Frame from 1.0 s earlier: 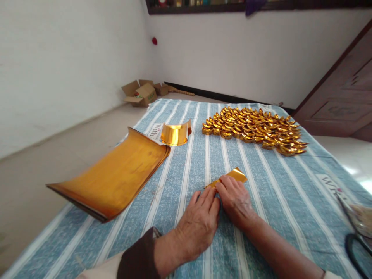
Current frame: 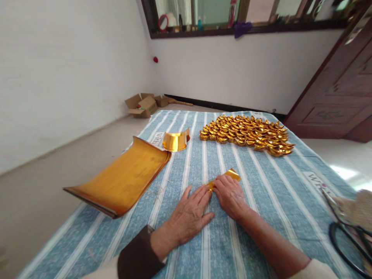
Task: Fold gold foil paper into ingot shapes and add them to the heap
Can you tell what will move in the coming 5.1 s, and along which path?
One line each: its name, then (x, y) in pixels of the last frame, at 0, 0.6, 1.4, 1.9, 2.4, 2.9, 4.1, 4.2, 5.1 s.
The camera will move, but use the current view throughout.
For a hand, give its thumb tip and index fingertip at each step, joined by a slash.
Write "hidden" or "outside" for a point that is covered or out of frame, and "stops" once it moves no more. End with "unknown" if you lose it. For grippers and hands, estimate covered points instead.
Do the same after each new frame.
small folded gold foil sheet: (221, 181) (220, 181) (221, 179) (218, 181) (221, 182) (219, 185) (215, 192) stops
left hand: (213, 214)/(214, 193) (212, 214)/(210, 194) (215, 212)/(213, 192) (213, 210)/(211, 192) (210, 210)/(209, 189) (207, 190)/(208, 183) (216, 182)/(221, 182) (212, 190)/(217, 191) (208, 207)/(211, 204)
right hand: (214, 187)/(214, 189) (218, 188)/(214, 188) (213, 186)/(213, 189) (218, 187)/(217, 187) (229, 181)/(230, 178) (229, 182)/(229, 181) (224, 189)/(222, 190) (222, 192)/(220, 192) (218, 196)/(220, 195)

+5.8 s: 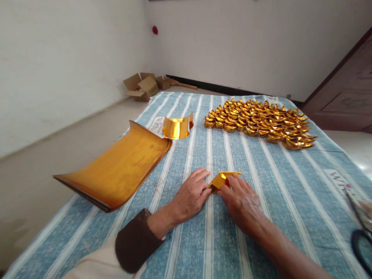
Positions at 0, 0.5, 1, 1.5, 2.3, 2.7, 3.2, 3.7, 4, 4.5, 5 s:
left hand: (211, 189)/(208, 194) (210, 189)/(207, 193) (225, 226)/(223, 204) (220, 227)/(223, 202) (220, 225)/(224, 201) (218, 225)/(223, 202) (217, 225)/(223, 200) (216, 225)/(223, 201) (215, 226)/(221, 198) stops
right hand: (222, 190)/(222, 193) (221, 188)/(222, 193) (224, 190)/(223, 194) (224, 190)/(223, 193) (223, 189)/(223, 193) (224, 191)/(221, 191) (225, 193)/(216, 184) (226, 192)/(219, 185) stops

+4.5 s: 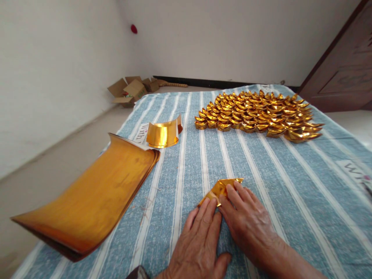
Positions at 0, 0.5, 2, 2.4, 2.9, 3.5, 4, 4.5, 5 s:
left hand: (219, 250)/(222, 214) (217, 250)/(221, 213) (218, 252)/(223, 213) (218, 252)/(223, 213) (222, 252)/(226, 212) (221, 253)/(225, 212) (221, 249)/(217, 205) (222, 248)/(214, 200) (225, 254)/(219, 205)
right hand: (227, 207)/(220, 197) (227, 206)/(220, 198) (227, 208)/(220, 198) (228, 208)/(220, 197) (227, 208)/(219, 197) (228, 211)/(218, 201) (226, 222)/(214, 204) (223, 222)/(212, 201) (223, 218)/(214, 200)

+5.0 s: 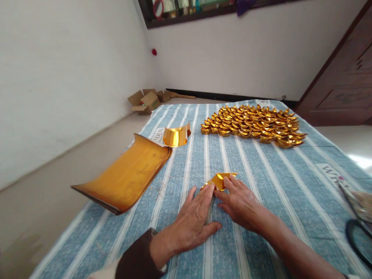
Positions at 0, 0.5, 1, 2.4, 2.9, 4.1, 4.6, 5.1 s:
left hand: (218, 227)/(215, 187) (219, 227)/(215, 186) (220, 226)/(218, 187) (206, 216)/(205, 191) (203, 210)/(204, 192) (194, 195)/(199, 190) (197, 193)/(202, 190) (198, 188)/(199, 193)
right hand: (219, 203)/(212, 189) (223, 202)/(219, 194) (220, 205)/(212, 191) stops

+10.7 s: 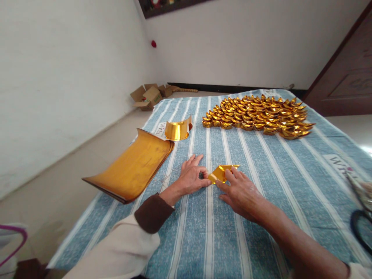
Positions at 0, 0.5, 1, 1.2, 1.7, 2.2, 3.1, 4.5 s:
small folded gold foil sheet: (219, 174) (218, 175) (221, 173) (220, 173) (220, 173) (219, 173) (221, 173) (217, 182)
left hand: (208, 183)/(205, 182) (197, 184)/(201, 181) (220, 207)/(221, 184) (222, 211)/(219, 182) (221, 211)/(219, 181) (221, 203)/(219, 184) (213, 177)/(216, 178) (215, 184)/(214, 189)
right hand: (220, 195)/(215, 180) (220, 195)/(215, 181) (220, 194)/(215, 179) (221, 195)/(214, 180) (225, 193)/(220, 185) (225, 191)/(225, 195) (229, 169)/(228, 170) (223, 180)/(223, 186)

